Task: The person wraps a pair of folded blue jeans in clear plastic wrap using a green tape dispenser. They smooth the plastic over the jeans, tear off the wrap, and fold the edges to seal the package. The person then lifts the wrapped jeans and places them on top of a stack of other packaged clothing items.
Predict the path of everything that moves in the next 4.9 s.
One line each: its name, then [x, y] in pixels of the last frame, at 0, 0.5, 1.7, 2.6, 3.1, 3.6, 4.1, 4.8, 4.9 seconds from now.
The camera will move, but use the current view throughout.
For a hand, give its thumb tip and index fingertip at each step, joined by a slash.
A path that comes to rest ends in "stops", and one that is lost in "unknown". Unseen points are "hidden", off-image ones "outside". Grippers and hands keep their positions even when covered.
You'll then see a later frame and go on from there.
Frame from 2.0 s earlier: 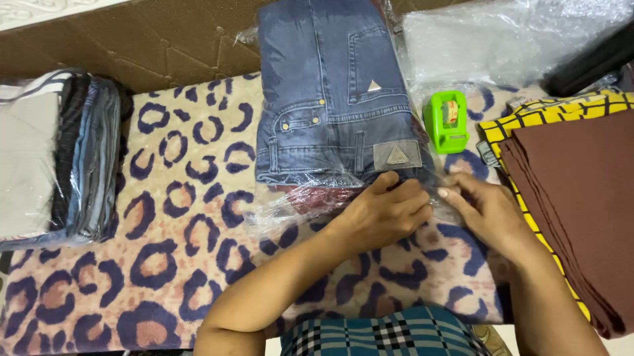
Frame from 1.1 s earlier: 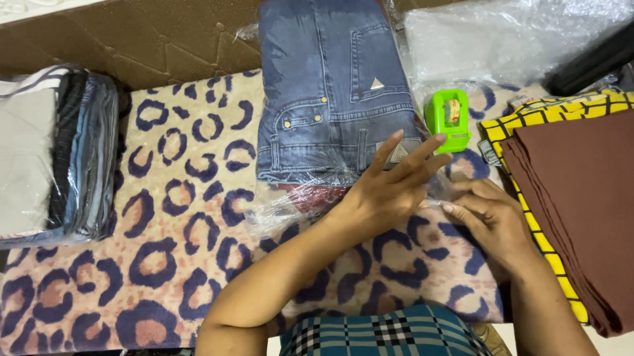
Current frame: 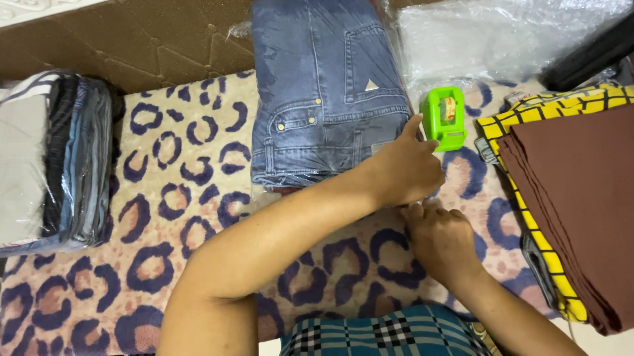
left hand: [432, 176]/[427, 182] [427, 175]/[425, 180] [422, 170]/[421, 175] [394, 221]/[438, 224] [420, 187]/[450, 175] [410, 166]/[414, 155] [398, 176]/[405, 161] [394, 177]/[402, 162] [394, 180]/[402, 162]
right hand: [413, 216]/[419, 222] [406, 219]/[408, 217] [402, 223]/[404, 222] [392, 223]/[393, 209] [392, 221]/[390, 218] [389, 233]/[382, 207] [470, 122]/[471, 121] [466, 123]/[462, 127] [475, 126]/[466, 129]

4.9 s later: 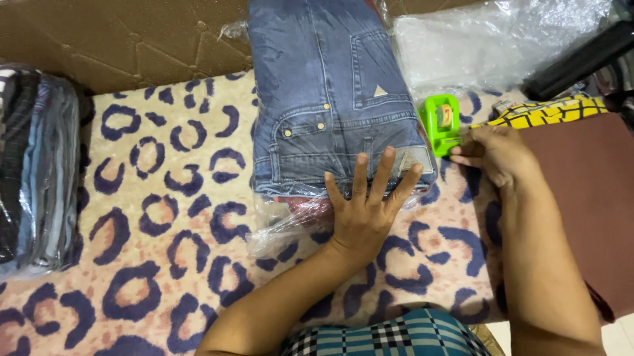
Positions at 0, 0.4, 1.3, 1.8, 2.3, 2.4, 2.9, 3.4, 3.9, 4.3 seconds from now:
left hand: [407, 185]/[419, 167] [399, 185]/[418, 169] [432, 215]/[438, 190] [428, 198]/[426, 189] [434, 201]/[440, 179] [432, 201]/[436, 182] [430, 202]/[444, 180] [433, 205]/[430, 187] [426, 202]/[421, 192] [433, 209]/[427, 190]
right hand: [470, 131]/[461, 134] [463, 158]/[462, 159] [465, 183]/[469, 187] [405, 233]/[409, 234] [407, 215]/[399, 224] [406, 215]/[399, 226] [397, 218]/[393, 226] [424, 236]/[423, 246] [411, 227]/[410, 236] [410, 219]/[406, 239]

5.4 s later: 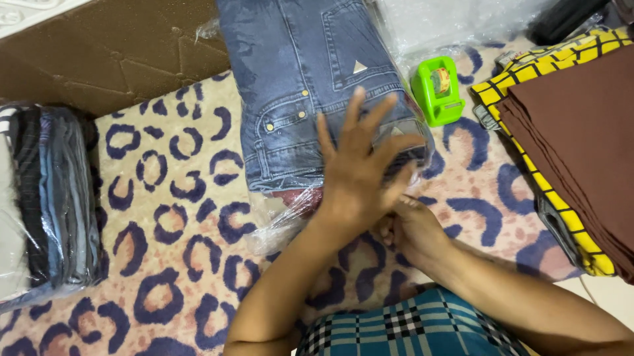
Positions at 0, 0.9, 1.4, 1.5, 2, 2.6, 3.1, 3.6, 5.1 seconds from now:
clear plastic bag around folded jeans: [324, 107] [329, 111] [326, 109] [327, 108] [324, 105] [303, 119] [312, 111] [303, 120] [307, 120]
left hand: [414, 162]/[418, 140] [399, 161]/[417, 150] [400, 168]/[409, 149] [404, 174]/[406, 149] [326, 220]/[308, 219] [288, 258]/[288, 257] [310, 232]/[300, 229] [294, 239]/[290, 239] [270, 243]/[269, 248]
right hand: [385, 195]/[386, 213] [402, 219]/[401, 218] [410, 194]/[427, 198] [412, 195]/[423, 197] [388, 208]/[385, 192] [302, 246]/[303, 246] [305, 243]/[308, 237] [277, 224]/[279, 222] [266, 214]/[266, 207]

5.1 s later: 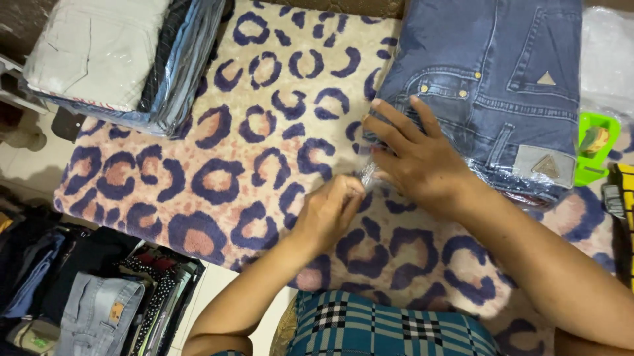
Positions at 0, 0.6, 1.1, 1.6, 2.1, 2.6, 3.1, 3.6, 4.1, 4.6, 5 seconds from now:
left hand: [358, 191]/[359, 194] [351, 199]/[355, 201] [367, 209]/[384, 206] [395, 200]/[390, 205] [393, 195]/[392, 200] [393, 203]/[394, 203] [395, 207]/[395, 207] [401, 216]/[397, 212] [392, 201]/[388, 195] [364, 181]/[364, 181] [410, 207]/[427, 200]
right hand: [375, 164]/[378, 157] [380, 170]/[362, 163] [437, 196]/[451, 225] [432, 216]/[428, 217] [429, 230]/[441, 223] [421, 223]/[411, 210] [425, 223]/[423, 216] [421, 224]/[416, 212] stops

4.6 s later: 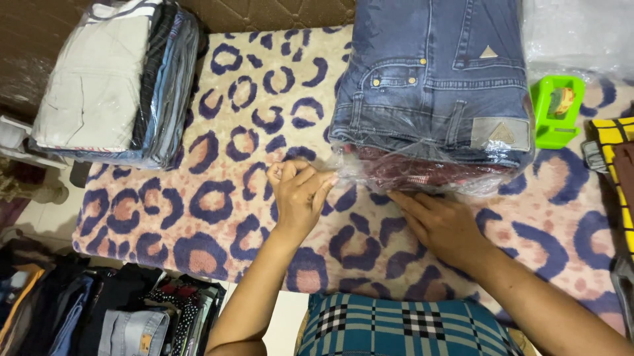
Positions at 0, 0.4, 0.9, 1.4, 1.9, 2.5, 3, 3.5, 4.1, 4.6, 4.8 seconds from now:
left hand: [334, 179]/[336, 179] [377, 196]/[392, 187] [354, 192]/[336, 176] [338, 190]/[336, 191] [337, 196]/[337, 202] [352, 199]/[376, 192] [385, 189]/[367, 168] [369, 182]/[366, 176] [368, 163]/[362, 166] [369, 178]/[357, 162] [369, 176]/[358, 165]
right hand: [404, 211]/[393, 199] [404, 213]/[395, 202] [392, 206]/[386, 184] [384, 200]/[379, 187] [376, 169]/[364, 172] [364, 212]/[356, 211] [389, 203]/[391, 207] [366, 208]/[374, 208] [349, 201]/[356, 189] [389, 198]/[388, 199] [380, 198]/[390, 192]

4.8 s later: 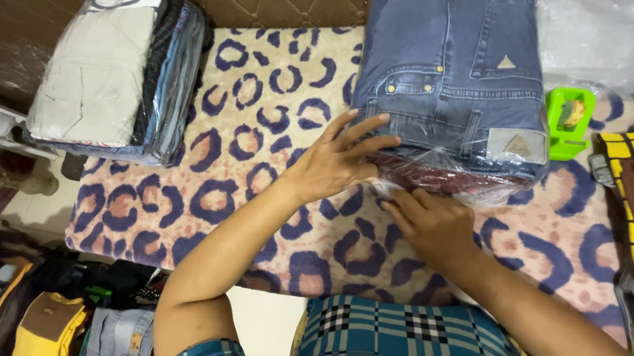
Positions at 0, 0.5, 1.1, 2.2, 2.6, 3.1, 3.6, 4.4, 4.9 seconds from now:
left hand: [380, 183]/[368, 170] [387, 183]/[371, 171] [389, 183]/[367, 173] [388, 191]/[384, 181] [404, 188]/[404, 186] [402, 186]/[407, 184] stops
right hand: [389, 204]/[399, 199] [388, 196]/[400, 209] [388, 199]/[401, 204] [411, 195]/[420, 203] [415, 199]/[420, 206] [618, 129]/[614, 143] [580, 133]/[576, 145] [565, 161]/[576, 152] [560, 163]/[569, 167]

